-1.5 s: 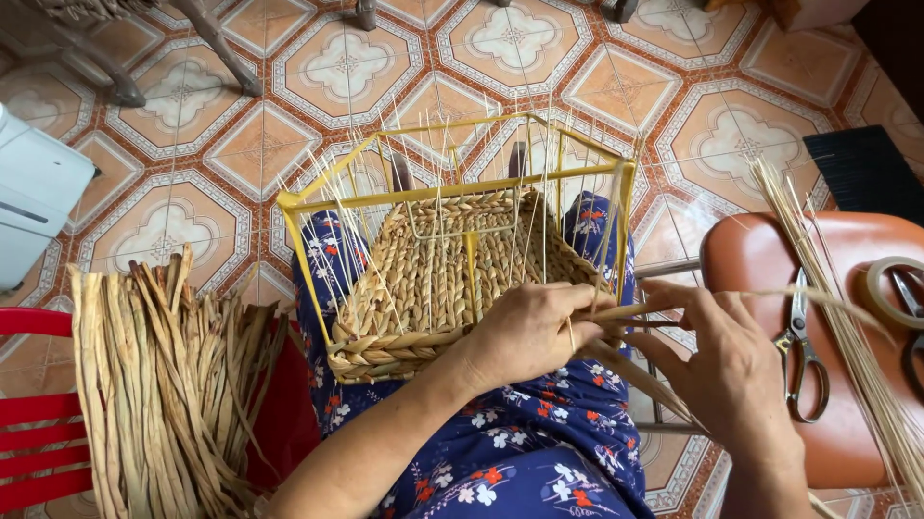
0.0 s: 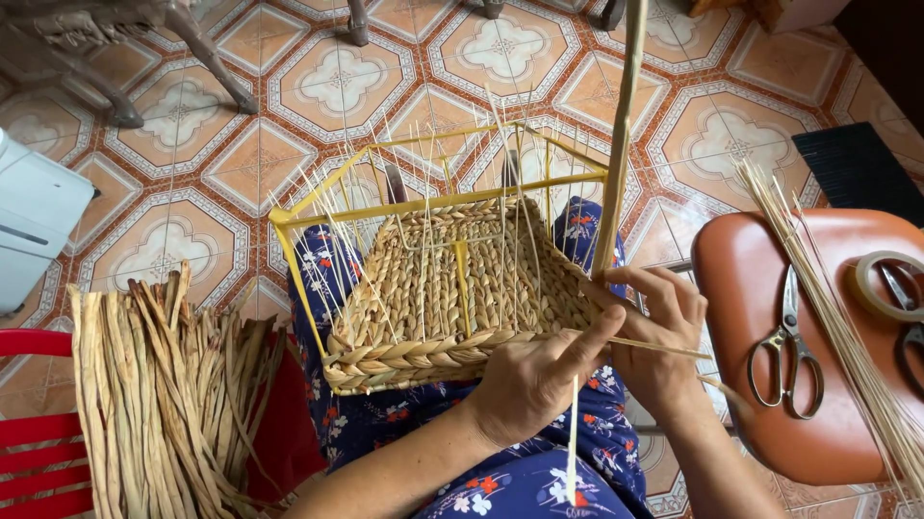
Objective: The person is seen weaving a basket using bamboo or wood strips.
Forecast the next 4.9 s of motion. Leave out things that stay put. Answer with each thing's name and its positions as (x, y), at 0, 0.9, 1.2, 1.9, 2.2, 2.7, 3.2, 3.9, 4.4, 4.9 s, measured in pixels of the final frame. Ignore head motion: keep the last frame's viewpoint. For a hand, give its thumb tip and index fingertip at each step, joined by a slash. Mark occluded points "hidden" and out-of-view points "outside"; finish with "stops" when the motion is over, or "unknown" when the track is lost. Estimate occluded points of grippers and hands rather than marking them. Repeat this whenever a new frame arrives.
long thick dried weaving strip: (621, 144) (556, 146) (558, 180) (776, 377) (569, 155) (546, 161) (771, 173) (779, 221) (783, 301) (424, 140)
thin pale dried weaving strip: (573, 425) (628, 366) (668, 393) (701, 415) (787, 480) (779, 368) (634, 203) (581, 202) (551, 335) (523, 445)
short brown dried weaving strip: (653, 347) (610, 366) (614, 368) (619, 370) hidden hidden hidden hidden hidden hidden
left hand: (604, 359)/(614, 315) (589, 310)/(578, 229) (582, 301)/(561, 224) (636, 338)/(624, 305) (612, 304)/(611, 305) (607, 311)/(608, 311) (585, 291)/(586, 289) (582, 287)/(578, 265) (536, 345)/(558, 335) (523, 396)/(562, 397)
right hand: (597, 306)/(594, 282) (659, 297)/(648, 279) (656, 278)/(647, 268) unknown

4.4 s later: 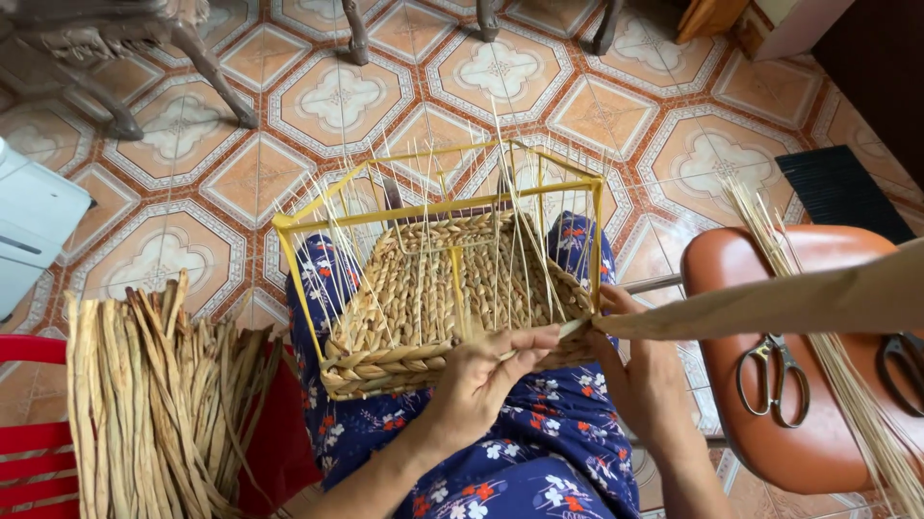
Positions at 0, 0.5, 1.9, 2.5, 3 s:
long thick dried weaving strip: (765, 306) (424, 148) (362, 368) (291, 403) (338, 421)
thin pale dried weaving strip: (546, 337) (518, 445) (460, 460) hidden hidden
short brown dried weaving strip: hidden hidden hidden (536, 305) (659, 220)
left hand: (531, 348)/(552, 338) (518, 398)/(556, 398) (532, 352)/(516, 323) (502, 292)/(534, 322) (554, 313)/(543, 329)
right hand: (596, 332)/(609, 289) (579, 302)/(580, 288) (579, 304)/(586, 303) (566, 332)/(557, 313) (574, 320)/(569, 311)

